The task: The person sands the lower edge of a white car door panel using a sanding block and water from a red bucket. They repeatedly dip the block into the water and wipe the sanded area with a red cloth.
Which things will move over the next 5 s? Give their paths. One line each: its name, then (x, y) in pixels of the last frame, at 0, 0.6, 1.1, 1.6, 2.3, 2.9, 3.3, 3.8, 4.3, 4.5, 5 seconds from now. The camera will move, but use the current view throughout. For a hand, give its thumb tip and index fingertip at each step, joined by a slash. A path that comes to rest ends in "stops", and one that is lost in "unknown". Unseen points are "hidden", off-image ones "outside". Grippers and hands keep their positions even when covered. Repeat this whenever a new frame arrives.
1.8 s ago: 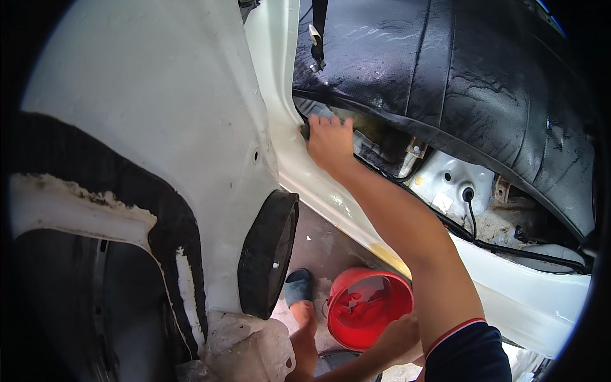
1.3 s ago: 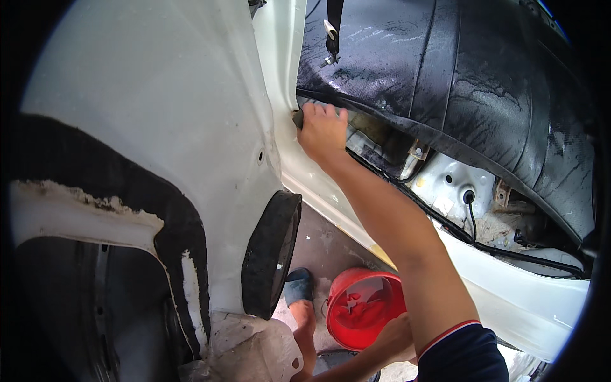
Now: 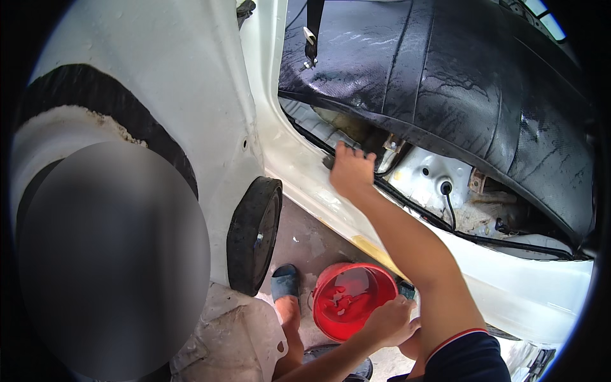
dark sanding block: hidden hidden hidden hidden hidden hidden hidden (342, 257) (344, 259) (344, 257) (357, 259)
dark folded sandpaper: (330, 160) (302, 141) (311, 147) (355, 171) hidden hidden hidden hidden hidden hidden hidden
red cloth: (349, 305) (349, 305) (349, 305) (349, 305) (349, 305) hidden hidden hidden (351, 310) (359, 315) (349, 332)
left hand: (414, 320)/(408, 307) (414, 314)/(413, 303) (412, 312)/(409, 297) (411, 302)/(399, 296) (422, 307)/(407, 303) (403, 296)/(396, 279) (385, 274)/(377, 260) (358, 255)/(354, 240) (359, 255)/(356, 241) (359, 255)/(356, 241) (373, 256)/(368, 242)
right hand: (340, 163)/(343, 145) (304, 141)/(313, 131) (310, 152)/(320, 139) (347, 176)/(352, 179) (352, 301)/(357, 287) (338, 308)/(341, 289) (335, 323)/(336, 311) (332, 331)/(335, 313) (352, 322)/(354, 292) (358, 324)/(358, 309) (339, 333)/(339, 320)

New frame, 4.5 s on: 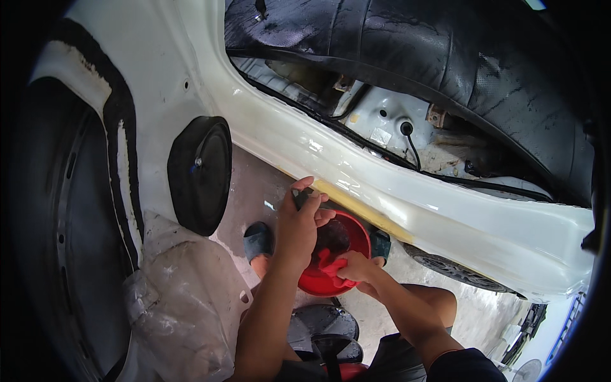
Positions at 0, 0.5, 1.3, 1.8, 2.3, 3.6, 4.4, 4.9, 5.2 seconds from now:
dark sanding block: (302, 198) (316, 199) (322, 206) (263, 206) hidden hidden (351, 225) (362, 230) hidden
red cloth: (333, 266) (327, 287) (346, 160) (252, 111) (369, 230) (347, 263) (345, 259) (335, 278) hidden
left hand: (316, 193)/(314, 181) (331, 194)/(326, 182) (335, 196)/(328, 185) (271, 188)/(260, 178) (317, 208)/(326, 212) (306, 214)/(311, 214) (359, 221)/(346, 219) (369, 232)/(356, 224) (365, 210)/(358, 212)
right hand: (334, 277)/(332, 262) (318, 289)/(316, 276) (338, 184)/(341, 154) (255, 128)/(251, 109) (363, 237)/(363, 219) (358, 251)/(361, 251) (334, 258)/(340, 237) (322, 256)/(326, 241) (369, 247)/(358, 225)

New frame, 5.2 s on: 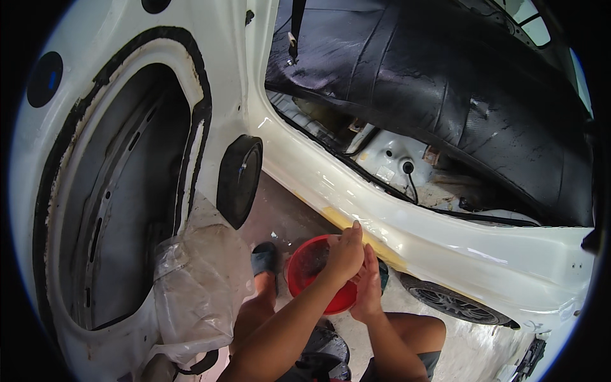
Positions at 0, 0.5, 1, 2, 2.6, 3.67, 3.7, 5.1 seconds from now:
dark sanding block: hidden hidden hidden (353, 166) (312, 139) (276, 110) (275, 111) (300, 165)
left hand: (365, 234)/(360, 237) (387, 260)/(371, 244) (402, 275)/(390, 265) (388, 241)/(387, 239) (389, 248)/(387, 242) (376, 266)/(370, 255) (378, 267)/(372, 257) (303, 177)/(290, 156)
right hand: (367, 266)/(359, 249) (343, 276)/(344, 274) (329, 277)/(334, 273) (344, 168)/(353, 164) (312, 147)/(322, 143) (274, 122)/(288, 120) (274, 120)/(288, 118) (313, 304)/(316, 283)

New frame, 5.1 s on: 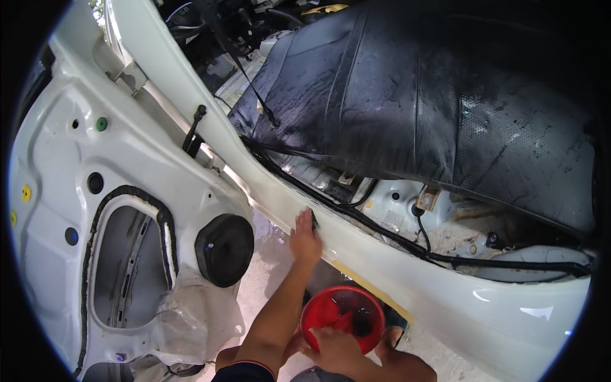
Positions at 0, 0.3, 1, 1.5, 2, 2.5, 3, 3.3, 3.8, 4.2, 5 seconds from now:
dark sanding block: (312, 219) (312, 224) (264, 185) (261, 189) (269, 197) (261, 192) (273, 196) (252, 179) (251, 177) (253, 179) (255, 182)
left hand: (316, 230)/(302, 211) (326, 225)/(304, 214) (287, 189)/(267, 181) (285, 188)/(265, 182) (274, 198)/(255, 195) (272, 204)/(262, 198) (296, 199)/(277, 194) (282, 182)/(260, 175) (279, 176)/(254, 168) unknown
right hand: (302, 351)/(317, 332) (313, 354)/(324, 334) (333, 351)/(338, 332) (338, 345)/(344, 330) (338, 344)/(343, 330) (335, 343)/(344, 323) (338, 336)/(342, 324) (344, 336)/(345, 326) (345, 339)/(346, 327) stops

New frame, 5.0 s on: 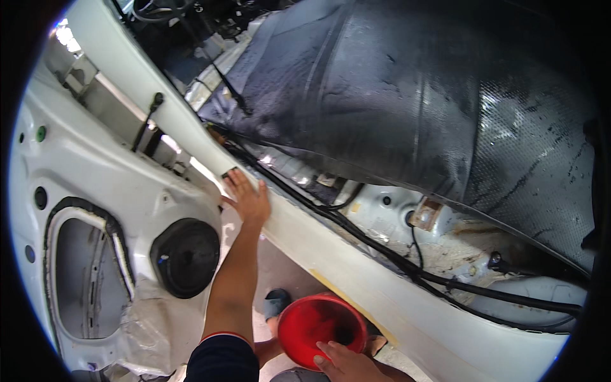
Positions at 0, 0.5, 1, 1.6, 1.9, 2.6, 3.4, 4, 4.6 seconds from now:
dark sanding block: (230, 175) (236, 181) (247, 189) (222, 177) (237, 187) (218, 172) (251, 192) (282, 207) (268, 211)
left hand: (262, 182)/(235, 172) (269, 180)/(242, 172) (271, 187)/(248, 180) (255, 177)/(224, 175) (262, 185)/(233, 181) (246, 166)/(215, 167) (279, 203)/(249, 194) (295, 217)/(267, 202) (281, 227)/(269, 210)
right hand: (323, 360)/(328, 345) (323, 363)/(327, 346) (318, 361)/(325, 344) (315, 368)/(326, 349) (314, 365)/(325, 345) (319, 361)/(327, 342) (311, 359)/(318, 341) (307, 358)/(316, 340) (305, 359)/(317, 339)

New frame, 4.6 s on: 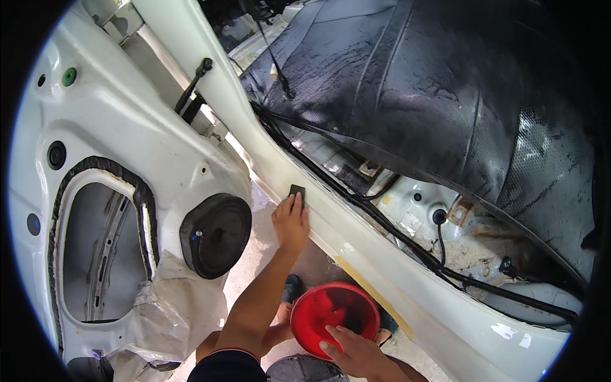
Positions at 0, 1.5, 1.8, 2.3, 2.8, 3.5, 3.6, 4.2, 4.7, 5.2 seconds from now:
dark sanding block: (297, 195) (315, 263) (310, 261) (279, 267) hidden hidden hidden hidden hidden hidden
red cloth: (326, 311) (317, 348) (333, 352) (318, 284) (278, 166) (340, 277) (340, 305) (331, 347) (336, 365) (332, 366)
left hand: (308, 211)/(298, 193) (304, 253)/(313, 249) (299, 251)/(309, 246) (272, 261)/(277, 251) (309, 289)/(312, 284) (309, 276)/(313, 272) (325, 287)/(335, 286) (325, 303)/(327, 296) (365, 252)/(361, 229) (344, 238)/(337, 217)
right hand: (324, 346)/(334, 327) (308, 340)/(322, 336) (320, 347)/(335, 344) (317, 279)/(319, 265) (276, 184)/(273, 166) (336, 274)/(337, 261) (332, 306)/(337, 289) (328, 346)/(332, 330) (330, 365)/(331, 345) (328, 365)/(327, 349)

